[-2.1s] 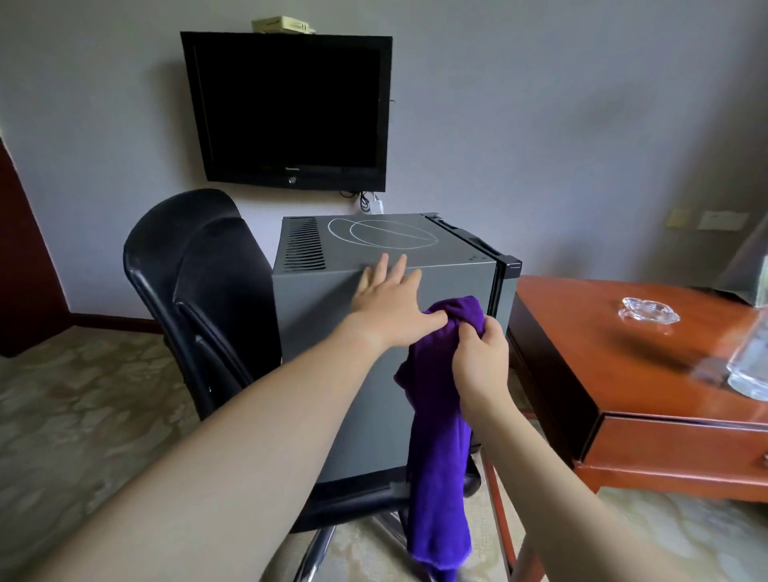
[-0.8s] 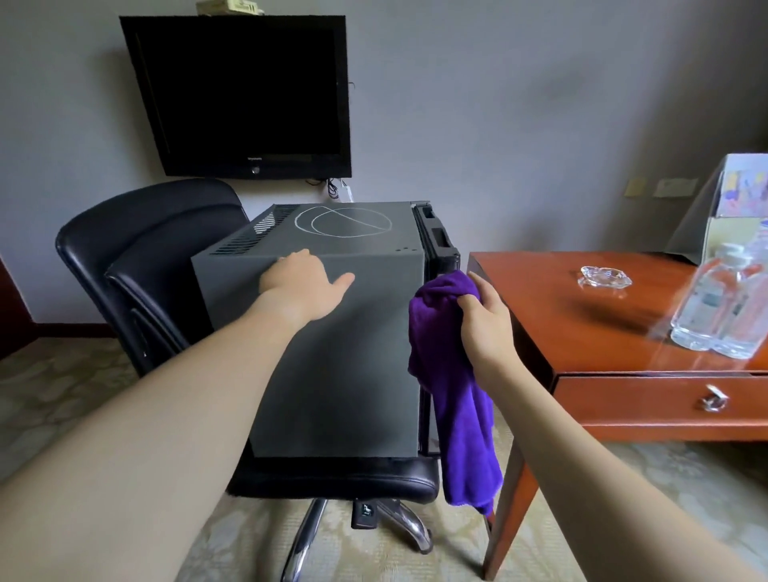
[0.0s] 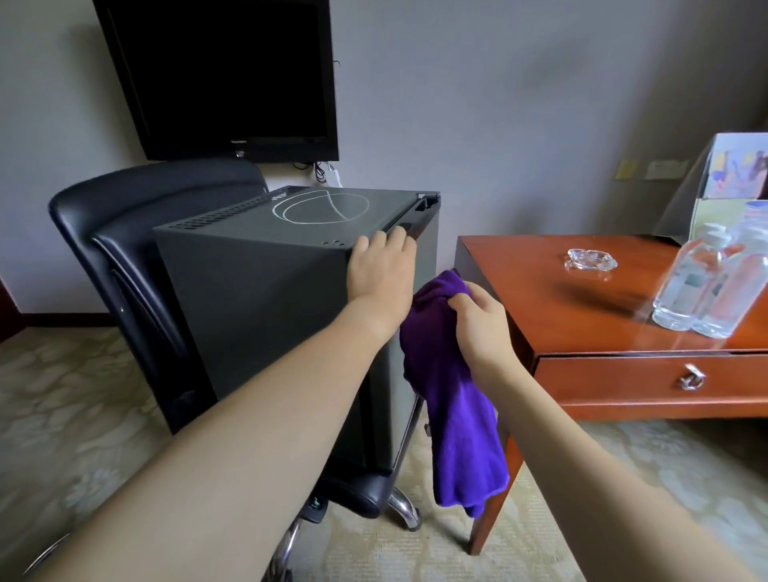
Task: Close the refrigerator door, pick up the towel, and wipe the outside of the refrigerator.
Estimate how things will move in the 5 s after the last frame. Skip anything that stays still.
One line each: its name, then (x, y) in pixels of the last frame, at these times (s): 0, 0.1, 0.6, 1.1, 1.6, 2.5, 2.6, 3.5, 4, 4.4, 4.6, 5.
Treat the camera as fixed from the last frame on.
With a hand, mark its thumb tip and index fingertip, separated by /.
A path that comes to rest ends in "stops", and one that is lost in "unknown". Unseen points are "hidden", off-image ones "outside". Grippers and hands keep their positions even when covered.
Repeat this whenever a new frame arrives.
purple towel: (451, 390) (444, 393) (381, 395) (405, 409) (414, 402) (329, 423) (318, 429) (213, 387) (214, 358) (214, 370) (208, 369) (206, 386)
gray mini refrigerator: (306, 318) (304, 320) (325, 352) (316, 346) (280, 331) (276, 343) (278, 344) (313, 310) stops
black swivel office chair: (168, 342) (167, 342) (187, 325) (310, 491) (329, 488) (417, 259) (422, 262) (418, 314) stops
left hand: (393, 263)/(404, 244) (385, 266)/(391, 249) (324, 303)/(315, 272) (353, 313)/(355, 278) (376, 306)/(374, 245) (288, 293)/(281, 260) (270, 299)/(266, 266) (207, 319)/(185, 297) (182, 262)/(175, 249) (185, 286)/(183, 262) (187, 285)/(147, 271) (191, 319)/(154, 298)
right hand: (456, 301)/(436, 291) (451, 300)/(432, 284) (408, 308)/(388, 299) (427, 306)/(411, 300) (434, 316)/(417, 312) (357, 335)/(343, 315) (351, 338)/(332, 326) (244, 320)/(214, 300) (241, 262)/(237, 248) (212, 289)/(223, 256) (221, 301)/(216, 275) (214, 326)/(213, 303)

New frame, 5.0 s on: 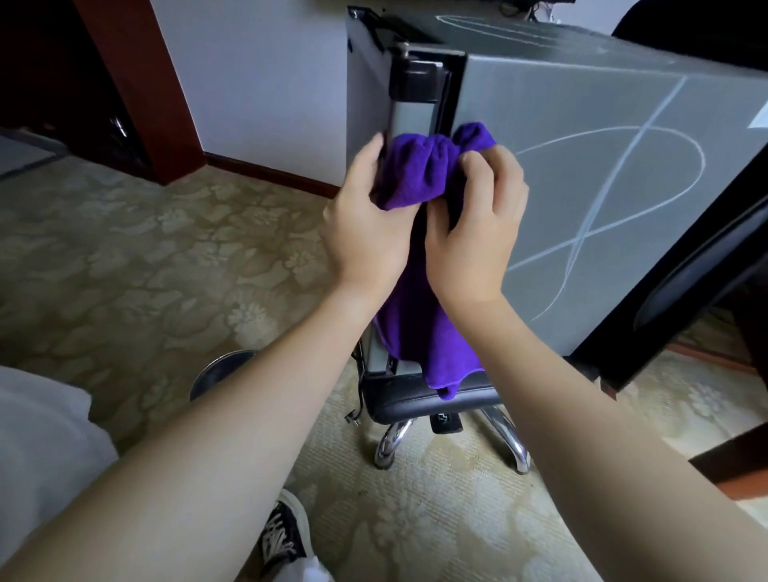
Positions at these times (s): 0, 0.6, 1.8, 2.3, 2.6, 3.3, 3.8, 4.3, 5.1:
purple towel: (418, 276) (398, 263) (383, 361) (383, 378) (387, 361) (419, 296) (440, 207) (449, 163) (434, 250)
left hand: (421, 179)/(378, 137) (398, 243)/(365, 209) (378, 349)/(357, 328) (369, 370)/(353, 349) (377, 347)/(350, 326) (402, 227)/(342, 164) (412, 133)/(391, 9) (474, 39)/(408, 35) (447, 192)/(332, 158)
right hand: (448, 197)/(458, 161) (433, 254)/(436, 235) (399, 355)/(402, 343) (397, 376)/(400, 366) (407, 361)/(404, 349) (459, 252)/(464, 236) (485, 148)/(496, 128) (509, 71)/(514, 30) (475, 208)/(473, 178)

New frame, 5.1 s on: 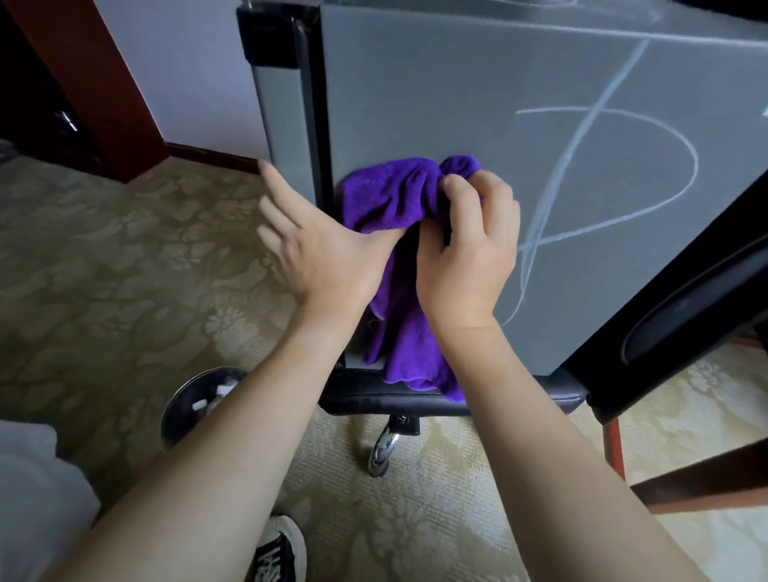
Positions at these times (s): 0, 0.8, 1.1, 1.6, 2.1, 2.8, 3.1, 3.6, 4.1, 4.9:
purple towel: (401, 276) (408, 374) (406, 381) (418, 377) (419, 362) (422, 297) (450, 248) (475, 239) (490, 201) (490, 226)
left hand: (413, 203)/(264, 168) (376, 339)/(309, 296) (370, 369)/(319, 317) (406, 360)/(339, 348) (398, 338)/(344, 318) (404, 283)/(323, 263) (423, 234)/(323, 178) (480, 128)/outside (519, 18)/(484, 28) (486, 208)/(428, 137)
right hand: (448, 220)/(443, 185) (438, 336)/(438, 321) (434, 359)/(434, 344) (440, 380)/(438, 368) (443, 366)/(440, 352) (452, 298)/(453, 286) (484, 247)/(487, 235) (546, 147)/(552, 130) (575, 68)/(582, 25) (527, 236)/(523, 205)

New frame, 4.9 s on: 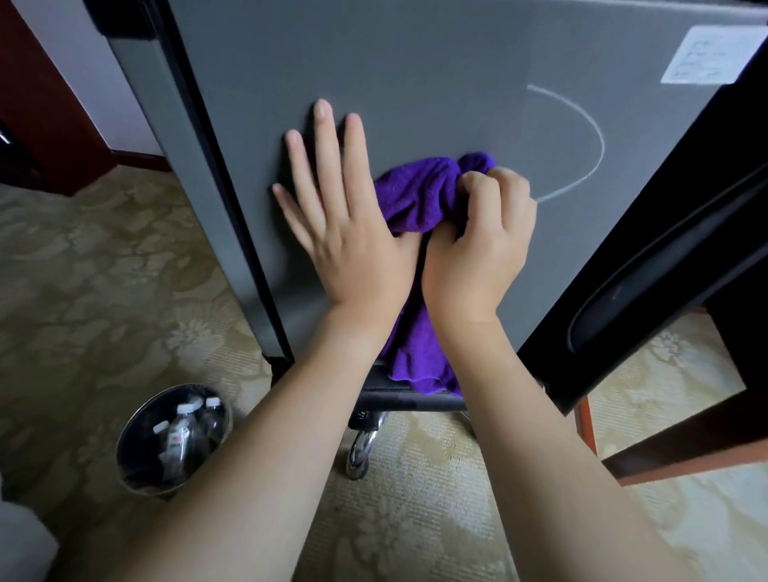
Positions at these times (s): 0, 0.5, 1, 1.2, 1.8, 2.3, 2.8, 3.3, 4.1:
purple towel: (422, 216) (417, 307) (416, 355) (416, 363) (417, 371) (432, 365) (451, 329) (489, 241) (533, 219)
left hand: (418, 197)/(344, 124) (412, 277)/(341, 250) (404, 329)/(360, 302) (403, 336)/(367, 310) (393, 351)/(378, 320) (426, 305)/(390, 276) (467, 230)/(394, 187) (516, 101)/(445, 10) (536, 107)/outside
right hand: (463, 223)/(454, 191) (446, 305)/(443, 285) (442, 351)/(438, 335) (440, 362)/(437, 347) (437, 374)/(432, 357) (456, 339)/(453, 321) (488, 275)/(489, 254) (544, 158)/(548, 120) (593, 127)/(605, 87)

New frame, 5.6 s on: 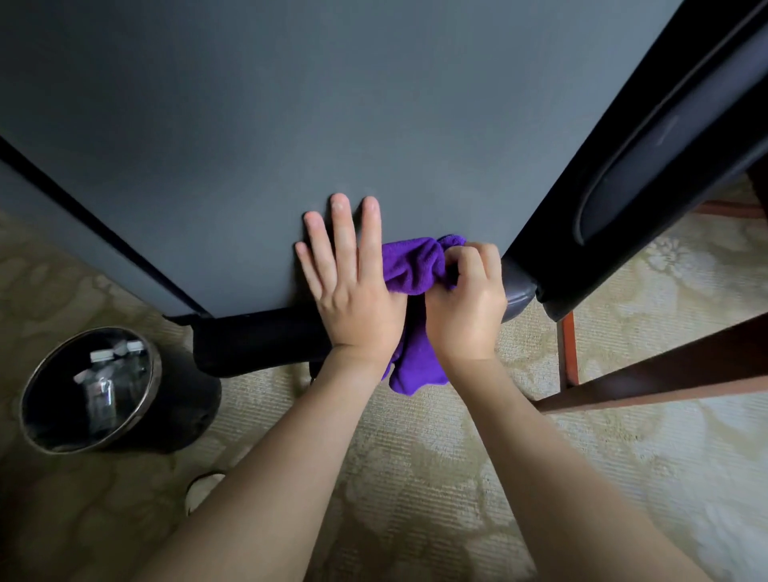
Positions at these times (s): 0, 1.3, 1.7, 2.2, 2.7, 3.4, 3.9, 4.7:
purple towel: (416, 282) (394, 305) (419, 256) outside outside outside (623, 60) (476, 273)
left hand: (374, 263)/(363, 202) (367, 243)/(333, 168) (432, 96)/outside unknown
right hand: (441, 278)/(441, 266) (431, 274)/(431, 272) (478, 167)/(484, 168) outside unknown

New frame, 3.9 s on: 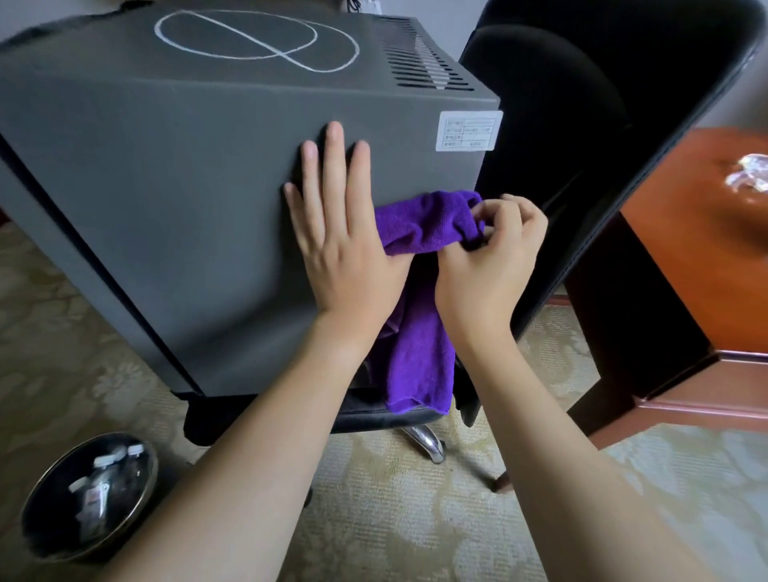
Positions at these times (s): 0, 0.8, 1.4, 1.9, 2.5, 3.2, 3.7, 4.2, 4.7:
purple towel: (421, 298) (402, 372) (405, 396) (403, 394) (408, 351) (458, 228) (465, 218) (370, 216) (282, 251)
left hand: (422, 212)/(353, 152) (394, 320)/(353, 295) (379, 367)/(360, 339) (377, 365)/(364, 337) (404, 297)/(368, 259) (458, 95)/(402, 59) (456, 94)/(418, 85) (267, 134)/(216, 82) (174, 164)/(104, 90)
right hand: (451, 230)/(461, 222) (421, 334)/(436, 312) (418, 383)/(416, 364) (421, 381)/(415, 361) (434, 317)/(451, 283) (501, 112)/(546, 65) (504, 97)/(509, 73) (416, 122)/(408, 72) (316, 138)/(306, 68)

